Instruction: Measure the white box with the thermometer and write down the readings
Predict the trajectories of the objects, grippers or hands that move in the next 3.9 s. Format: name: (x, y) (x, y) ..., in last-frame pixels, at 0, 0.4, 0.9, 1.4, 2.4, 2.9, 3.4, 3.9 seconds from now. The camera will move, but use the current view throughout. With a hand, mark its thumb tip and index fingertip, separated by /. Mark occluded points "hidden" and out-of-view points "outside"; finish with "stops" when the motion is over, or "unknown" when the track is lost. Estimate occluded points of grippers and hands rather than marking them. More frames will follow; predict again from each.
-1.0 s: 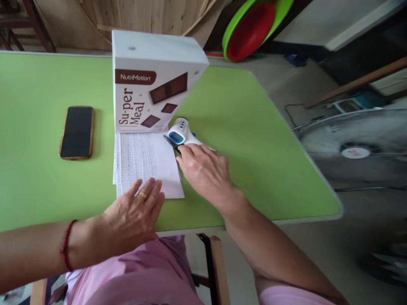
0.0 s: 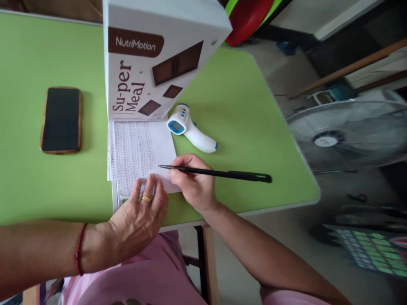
black pen: (213, 173) (206, 184) (201, 184) (200, 185) (203, 185) (203, 185) (208, 183) (208, 183)
right hand: (168, 169)/(171, 168) (163, 173)/(168, 177) (160, 174)/(164, 179) (159, 175)/(165, 181) (162, 173)/(168, 180) (162, 173)/(168, 179) (166, 172)/(172, 179) (166, 172)/(173, 179)

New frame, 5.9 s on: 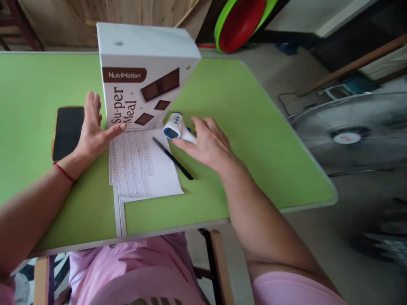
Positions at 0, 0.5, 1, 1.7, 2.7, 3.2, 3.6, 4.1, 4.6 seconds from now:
white and blue infrared thermometer: (182, 131) (211, 118) (162, 150) (159, 152) (166, 150) (195, 130) (196, 129) (188, 125) (179, 131)
white Super Meal box: hidden (133, 80) (141, 90) (139, 91) (137, 90) (122, 81) (127, 83) (136, 87) (136, 87)
right hand: (174, 140)/(185, 124) (191, 136)/(186, 126) (155, 159)/(156, 160) (147, 159)/(151, 162) (153, 156)/(157, 154) (178, 136)/(185, 135) (181, 135)/(187, 135) (175, 137)/(182, 134) (172, 141)/(178, 133)

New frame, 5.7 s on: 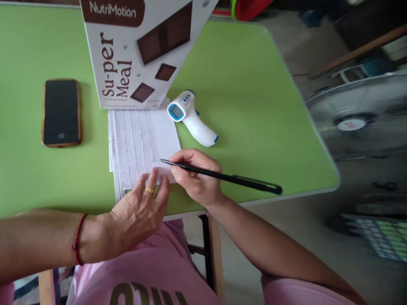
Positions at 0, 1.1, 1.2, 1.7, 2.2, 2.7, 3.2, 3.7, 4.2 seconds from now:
black pen: (216, 175) (206, 176) (206, 176) (208, 176) (208, 176) (209, 176) (216, 174) (214, 175) (212, 174)
right hand: (170, 167)/(168, 163) (162, 167)/(164, 171) (162, 167)/(165, 171) (163, 166)/(167, 170) (164, 166)/(168, 171) (165, 165)/(169, 170) stops

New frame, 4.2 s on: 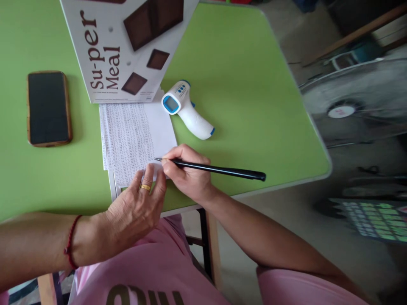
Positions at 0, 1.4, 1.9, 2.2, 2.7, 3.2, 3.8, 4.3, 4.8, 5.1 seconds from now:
black pen: (208, 168) (168, 140) stops
white and blue infrared thermometer: (186, 110) (186, 110) (179, 102) (178, 100) (186, 109) (159, 116) (157, 120) (160, 118) (225, 93) (226, 91)
white Super Meal box: (126, 38) (126, 38) (118, 34) (119, 37) (120, 43) (125, 42) (128, 40) (126, 38) (119, 34) (95, 1)
left hand: (153, 201)/(164, 180) (171, 208)/(163, 193) (102, 77)/(87, 36) unknown
right hand: (163, 160)/(166, 165) (160, 121)/(146, 121) (172, 116)/(182, 104) (175, 116)/(179, 112) (169, 125)/(161, 120) (149, 131)/(139, 128) (147, 133)/(141, 130) (150, 133)/(148, 134) (202, 104)/(198, 106) (203, 104)/(201, 105)

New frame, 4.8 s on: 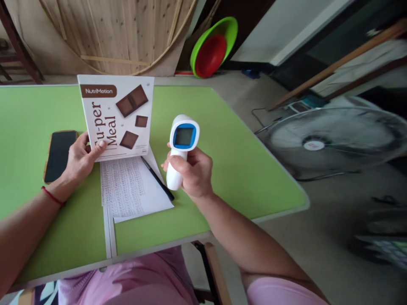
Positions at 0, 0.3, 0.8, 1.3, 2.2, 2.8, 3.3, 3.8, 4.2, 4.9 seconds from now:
black pen: (157, 178) (157, 178) (157, 178) (157, 178) (173, 192) (187, 205) (185, 207) (186, 208) (185, 206) (188, 205)
white and blue infrared thermometer: (180, 152) (180, 151) (164, 153) (163, 154) (164, 161) stops
white Super Meal box: (118, 117) (106, 106) (118, 113) (124, 121) stops
left hand: (107, 142)/(104, 137) (105, 138)/(96, 133) (107, 143)/(100, 130) (128, 169)/(123, 157) (150, 242)/(162, 225) stops
right hand: (167, 158)/(169, 157) (167, 158)/(171, 157) (159, 162)/(167, 161) (159, 160)/(166, 156) unknown

